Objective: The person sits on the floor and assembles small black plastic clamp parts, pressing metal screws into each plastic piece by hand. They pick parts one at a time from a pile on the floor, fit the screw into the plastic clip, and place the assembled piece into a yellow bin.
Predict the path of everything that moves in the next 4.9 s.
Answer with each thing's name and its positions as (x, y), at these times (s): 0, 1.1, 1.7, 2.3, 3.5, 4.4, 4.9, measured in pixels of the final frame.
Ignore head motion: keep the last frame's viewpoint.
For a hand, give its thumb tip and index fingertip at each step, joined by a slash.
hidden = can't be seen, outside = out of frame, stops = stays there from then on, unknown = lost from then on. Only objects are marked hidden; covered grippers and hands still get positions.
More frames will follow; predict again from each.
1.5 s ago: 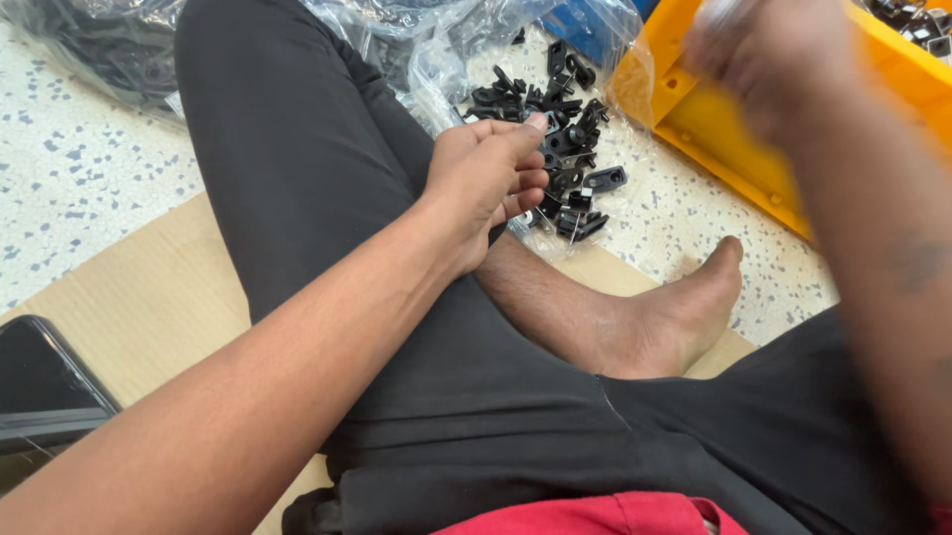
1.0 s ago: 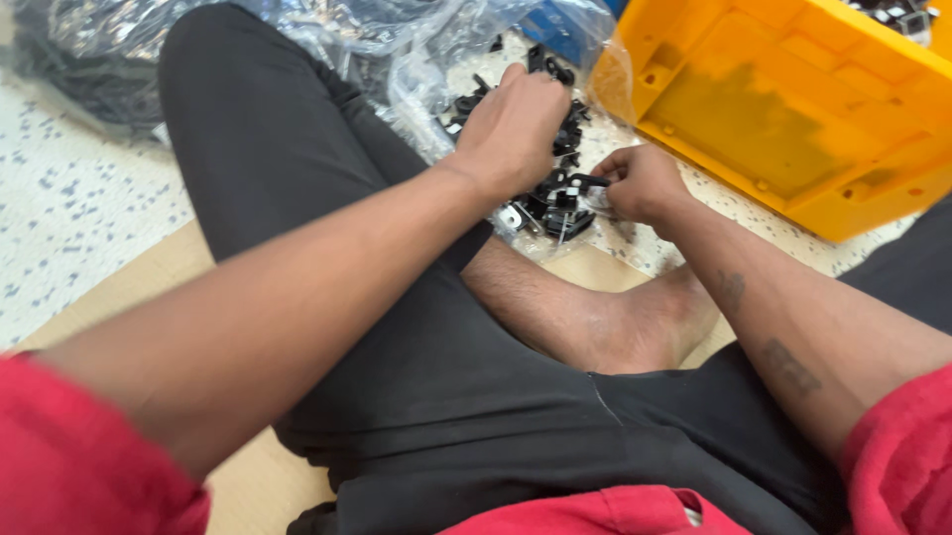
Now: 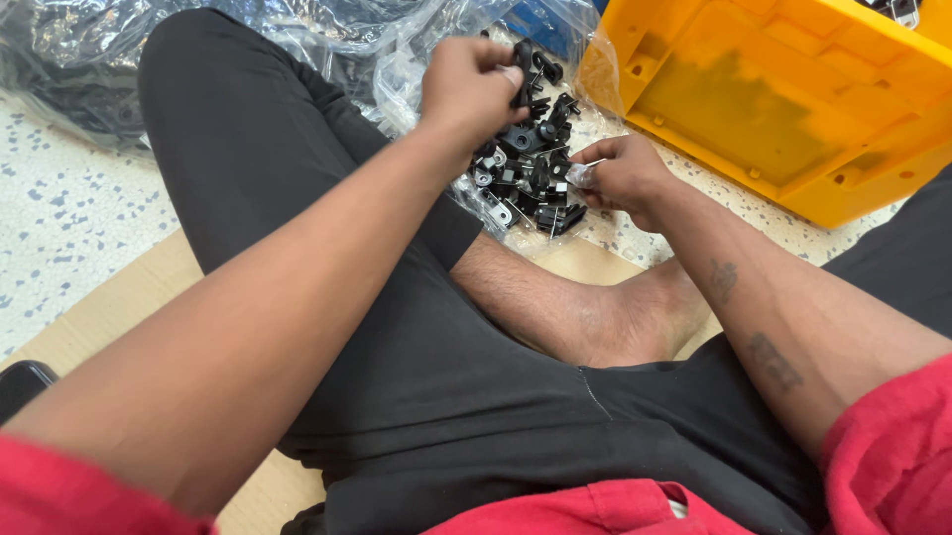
black oval plastic cover: (522, 67) (500, 103) (529, 114) (576, 145) (636, 123) (610, 176) (584, 203)
black clip with metal bracket: (573, 177) (559, 214) (623, 92) (628, 169) (643, 164) (635, 167) (615, 195)
left hand: (515, 75)/(514, 61) (504, 108)/(505, 112) (523, 117)/(543, 109) (571, 154)/(590, 137) (639, 151)/(631, 153) (636, 186)/(627, 172) (600, 150)/(591, 182)
right hand: (579, 174)/(572, 168) (551, 206)/(552, 193) (665, 95)/(643, 79) (634, 191)/(641, 158) (664, 203)/(647, 153) (651, 193)/(648, 159) (655, 182)/(642, 168)

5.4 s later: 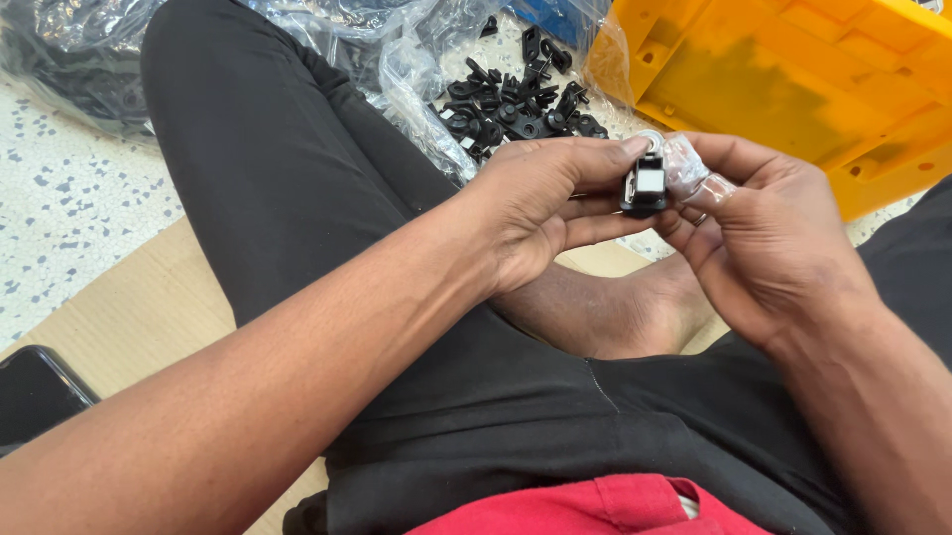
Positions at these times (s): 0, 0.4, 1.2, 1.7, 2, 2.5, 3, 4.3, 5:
black oval plastic cover: (640, 196) (640, 200) (608, 122) (637, 154) (626, 161) (627, 158) (632, 164) hidden hidden
black clip with metal bracket: (649, 178) (659, 194) (632, 119) (608, 131) (615, 135) (604, 136) (614, 144) hidden hidden
left hand: (632, 143)/(646, 157) (652, 156)/(653, 158) (632, 137)/(624, 130) (635, 151)/(640, 115) (634, 168)/(622, 111) (630, 160)/(611, 112) (638, 172)/(650, 134) (512, 130)/(498, 124) (474, 27)/(483, 38)
right hand: (677, 161)/(665, 147) (689, 144)/(672, 134) (672, 146)/(661, 131) (675, 150)/(656, 135) (658, 148)/(648, 138) (664, 154)/(656, 143) (665, 138)/(647, 129) unknown

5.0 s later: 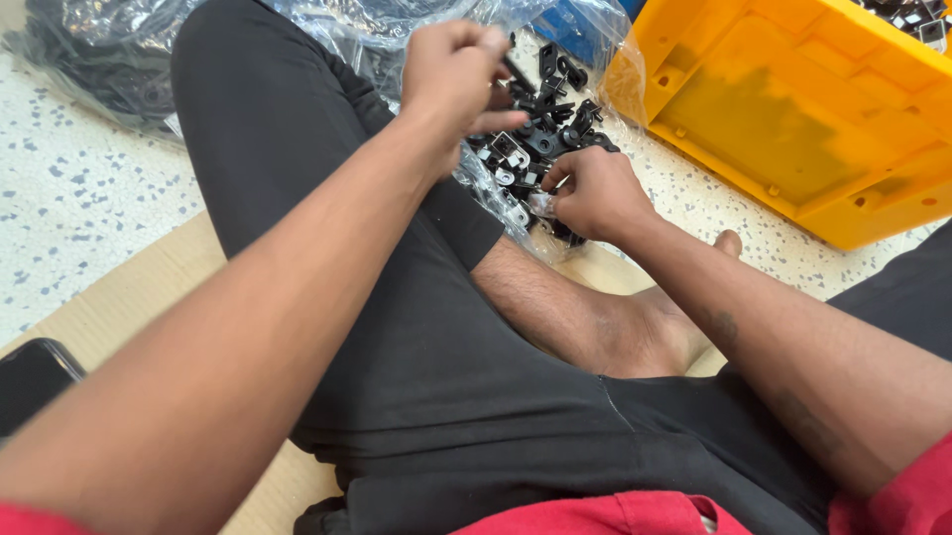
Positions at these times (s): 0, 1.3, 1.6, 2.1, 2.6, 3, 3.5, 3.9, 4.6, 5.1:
black oval plastic cover: (516, 71) (649, 115) (683, 131) (650, 178) (635, 178) (627, 226) (654, 215) (655, 201) (630, 178) (642, 183)
black clip with metal bracket: (547, 217) (673, 151) (662, 184) (669, 166) (659, 163) (651, 211) (668, 203) (661, 229) (646, 168) (621, 160)
left hand: (500, 40)/(507, 51) (653, 122)/(657, 135) (667, 167)/(661, 128) (653, 133)/(632, 189) (653, 180)/(645, 159) (635, 163)/(624, 201) (659, 165)/(662, 174) (660, 187)/(649, 185) (640, 150)/(637, 170) (648, 183)/(652, 154)
right hand: (557, 205)/(554, 191) (673, 174)/(680, 133) (686, 188)/(669, 160) (680, 197)/(686, 150) (669, 198)/(674, 157) (686, 191)/(671, 175) (699, 190)/(687, 169) (704, 179)/(690, 158) (677, 182)/(670, 170) (688, 186)/(672, 172)

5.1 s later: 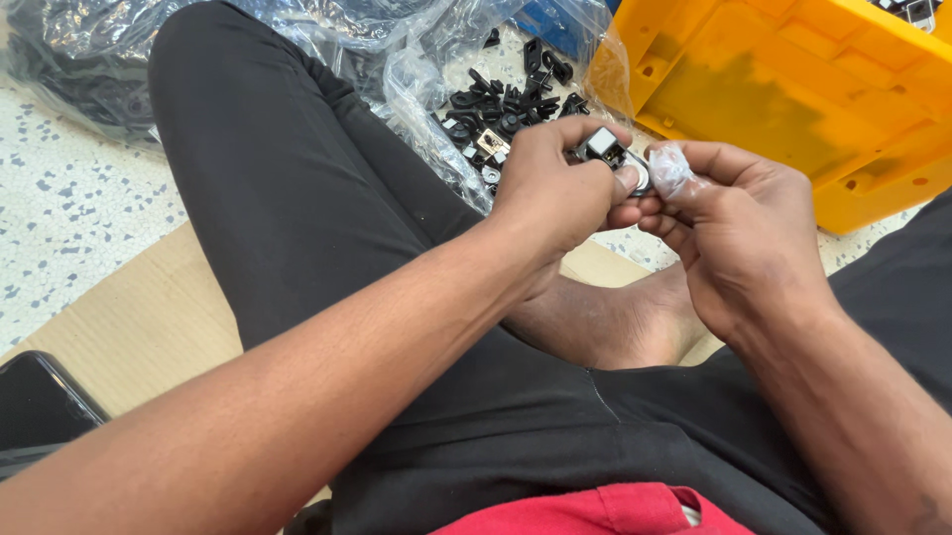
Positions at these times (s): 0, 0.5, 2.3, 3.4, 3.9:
black oval plastic cover: (625, 168) (630, 195) hidden hidden hidden
black clip with metal bracket: (602, 146) (619, 166) hidden hidden hidden
black oval plastic cover: hidden hidden hidden (537, 136) (528, 113)
left hand: (630, 168)/(633, 139) (641, 199)/(655, 175) (509, 111)/(506, 140) (511, 122)/(508, 119) (527, 127)/(526, 113)
right hand: (670, 169)/(654, 156) (656, 159)/(641, 141) outside/(660, 18) (595, 135)/(581, 125) (568, 163)/(567, 158)

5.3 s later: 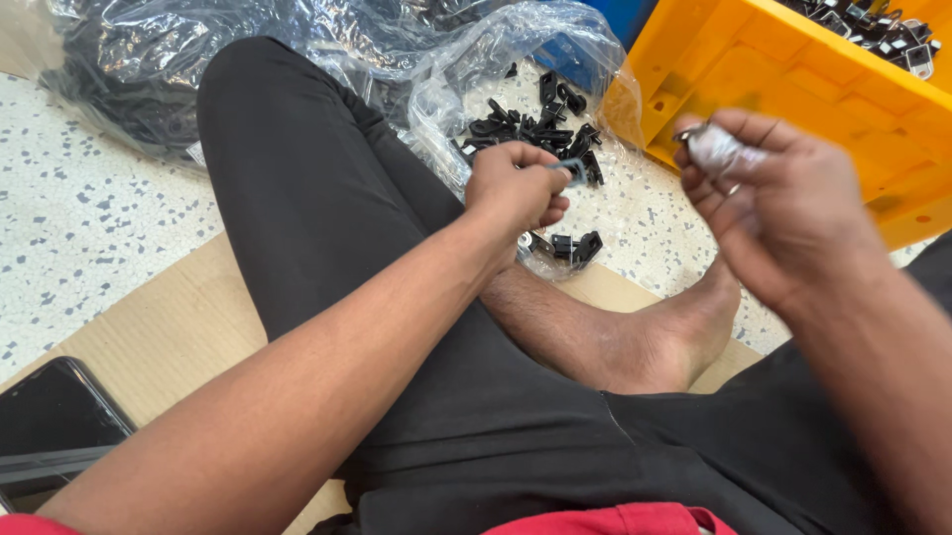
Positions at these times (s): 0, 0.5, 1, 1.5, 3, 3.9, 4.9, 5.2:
black oval plastic cover: (570, 172) (569, 176) (589, 188) (608, 153) (619, 203) (622, 222) (641, 204) (630, 207)
black clip with metal bracket: (690, 138) (646, 194) (628, 198) (641, 180) (641, 190) (628, 212) (641, 220) (638, 197)
left hand: (561, 175)/(557, 170) (571, 180)/(569, 175) (593, 193)/(591, 187) (621, 173)/(620, 165) (637, 197)/(626, 193) (620, 185)/(627, 195) (633, 188)/(632, 192) (623, 173)/(628, 175)
right hand: (720, 148)/(719, 115) (664, 198)/(666, 166) (628, 217)/(622, 179) (641, 198)/(649, 167) (654, 200)/(653, 184) (675, 182)/(665, 168) (679, 180)/(664, 169) (664, 193)/(656, 180)

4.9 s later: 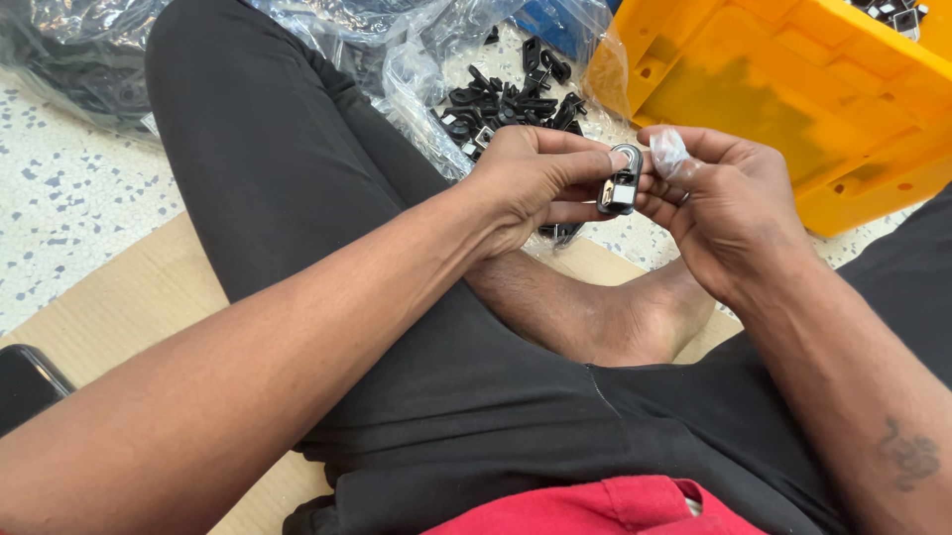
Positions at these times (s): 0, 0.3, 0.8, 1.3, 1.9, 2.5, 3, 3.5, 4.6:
black oval plastic cover: (622, 175) (611, 178) (617, 185) (618, 175) (586, 147) (608, 158) (605, 179) (611, 180) hidden
black clip with metal bracket: (622, 192) (619, 168) (626, 175) (616, 197) (609, 143) (580, 142) (596, 159) (596, 159) hidden
left hand: (614, 158)/(613, 163) (604, 143)/(609, 146) (608, 146)/(612, 145) (616, 166)/(609, 158) (599, 125)/(603, 148) (605, 164)/(610, 132) (612, 186)/(624, 135) (615, 190)/(621, 149) (518, 103)/(517, 123)
right hand: (661, 149)/(645, 138) (645, 164)/(637, 150) (646, 149)/(634, 136) (643, 140)/(635, 130) (636, 147)/(629, 139) (639, 149)/(630, 140) (627, 158)/(622, 137) (626, 148)/(620, 121) outside

